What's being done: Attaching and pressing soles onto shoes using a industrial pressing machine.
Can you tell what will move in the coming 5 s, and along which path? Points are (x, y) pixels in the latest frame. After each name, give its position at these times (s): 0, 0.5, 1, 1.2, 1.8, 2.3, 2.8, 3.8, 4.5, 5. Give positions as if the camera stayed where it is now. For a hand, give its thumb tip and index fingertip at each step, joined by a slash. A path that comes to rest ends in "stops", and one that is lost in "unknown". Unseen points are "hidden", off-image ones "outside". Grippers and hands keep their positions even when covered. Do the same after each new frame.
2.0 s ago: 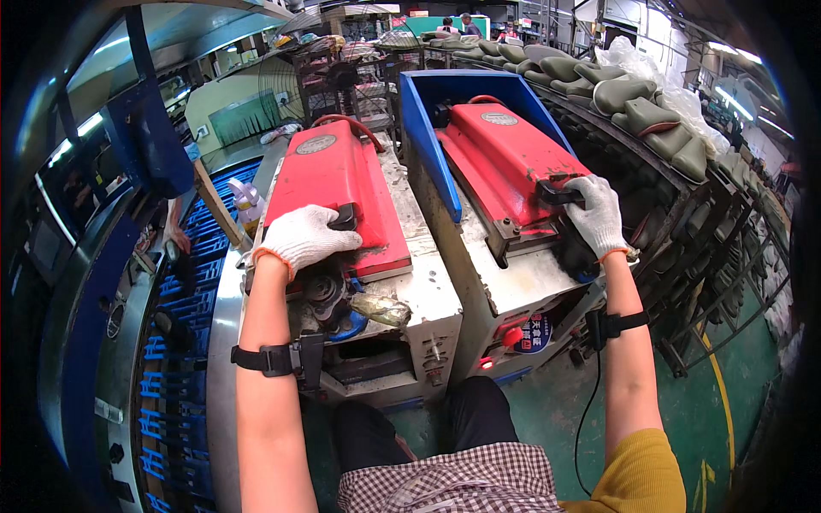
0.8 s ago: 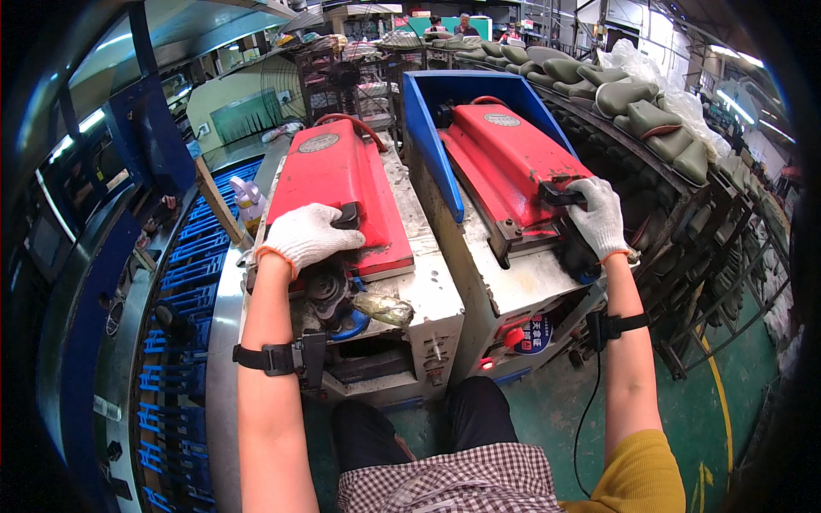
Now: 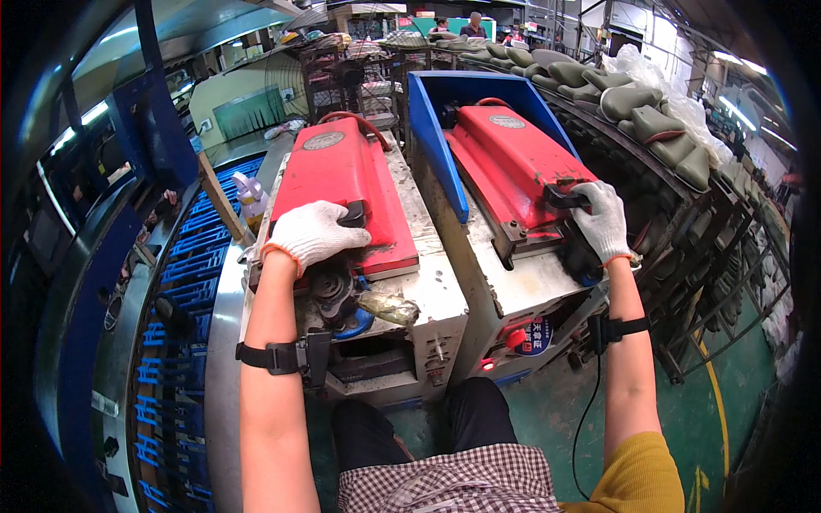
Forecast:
red press lid with black handle: (339, 190) (339, 190) (329, 194) (325, 188) (294, 105) (268, 117) stops
metal cam latch with taped handle: (359, 300) (359, 300) (326, 307) (337, 307) stops
black shoe on a green last: hidden hidden hidden hidden hidden (270, 228) (171, 346) stops
black shoe on a green last: hidden hidden hidden hidden hidden outside outside outside (168, 368) (336, 211)
left hand: (366, 240)/(346, 229) (368, 233)/(349, 233) (360, 227)/(346, 233) (349, 220)/(337, 218) (298, 160)/(268, 107) (222, 266)/(257, 248) (167, 332)/(171, 333) outside (180, 393)/(193, 357) (234, 201)/(193, 161)
right hand: (578, 208)/(578, 193) (478, 248)/(474, 222) (302, 388)/(279, 341) (310, 392)/(284, 373) (311, 239)/(313, 193) (304, 202)/(289, 213) (421, 275)/(413, 244) (433, 276)/(430, 260) (262, 355)/(251, 295) (313, 197)/(325, 171)

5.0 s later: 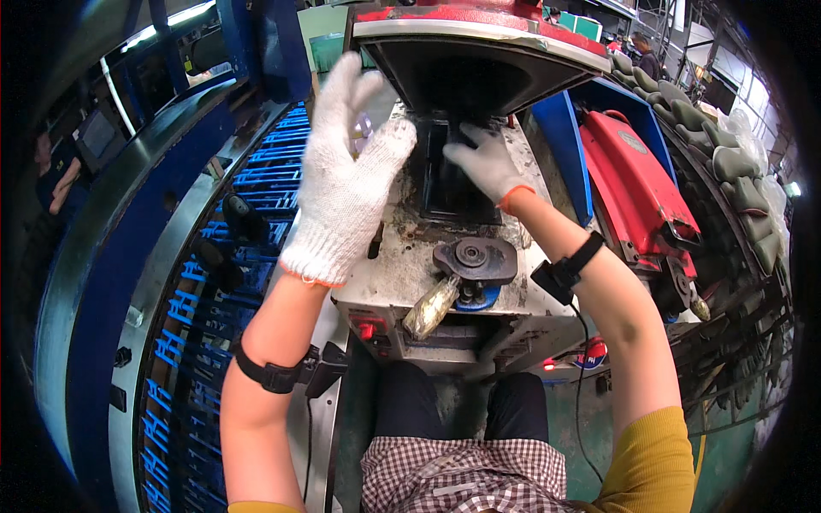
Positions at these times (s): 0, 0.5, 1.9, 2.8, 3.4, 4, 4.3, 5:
red press lid with black handle: (481, 54) (489, 55) (470, 153) (455, 154) stops
red press lid with black handle: (638, 180) (638, 180) (638, 180) (688, 156) (706, 133) (600, 121) stops
black shoe on a green last: (464, 173) (453, 157) hidden hidden hidden hidden hidden hidden
black shoe on a green last: hidden hidden hidden (658, 232) (656, 204) (452, 301) (216, 329) (195, 299)
left hand: (409, 131)/(352, 69) outside (497, 172)/(481, 171) (679, 187)/(688, 156) (687, 141)/(691, 86) (468, 325)/(463, 299) (247, 308)/(249, 303) (210, 283)/(198, 297)
right hand: (449, 152)/(461, 129) (450, 183)/(462, 156) (661, 291)/(653, 265) (655, 238)/(659, 217) (673, 194)/(660, 200) (565, 298)/(531, 258) (500, 280)/(481, 252) (513, 276)/(499, 255)

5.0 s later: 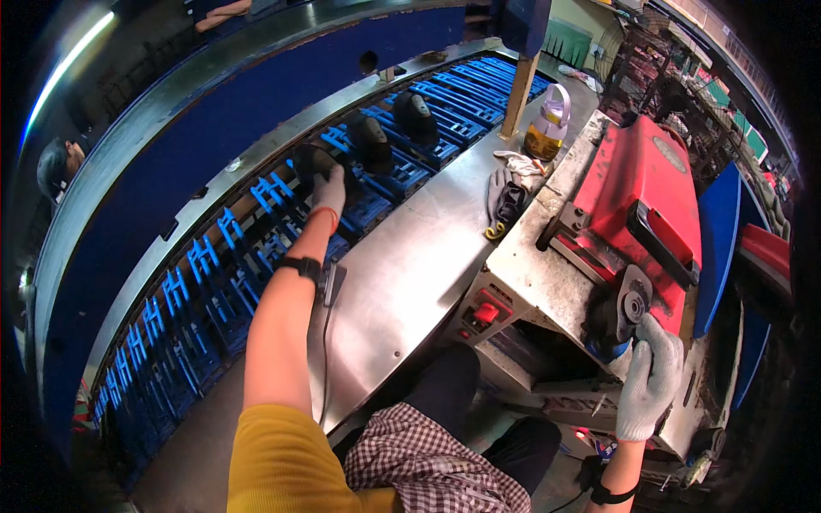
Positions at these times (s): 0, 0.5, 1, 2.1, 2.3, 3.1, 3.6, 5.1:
left hand: (335, 166)/(312, 173) (388, 275)/(385, 246) (386, 273)/(385, 251) (384, 272)/(383, 254) (384, 272)/(382, 253) (383, 272)/(382, 254) (383, 273)/(383, 255) (195, 289)/(186, 269)
right hand: (642, 347)/(646, 322) (634, 341)/(647, 299) (632, 337)/(648, 292) (634, 336)/(652, 294) stops

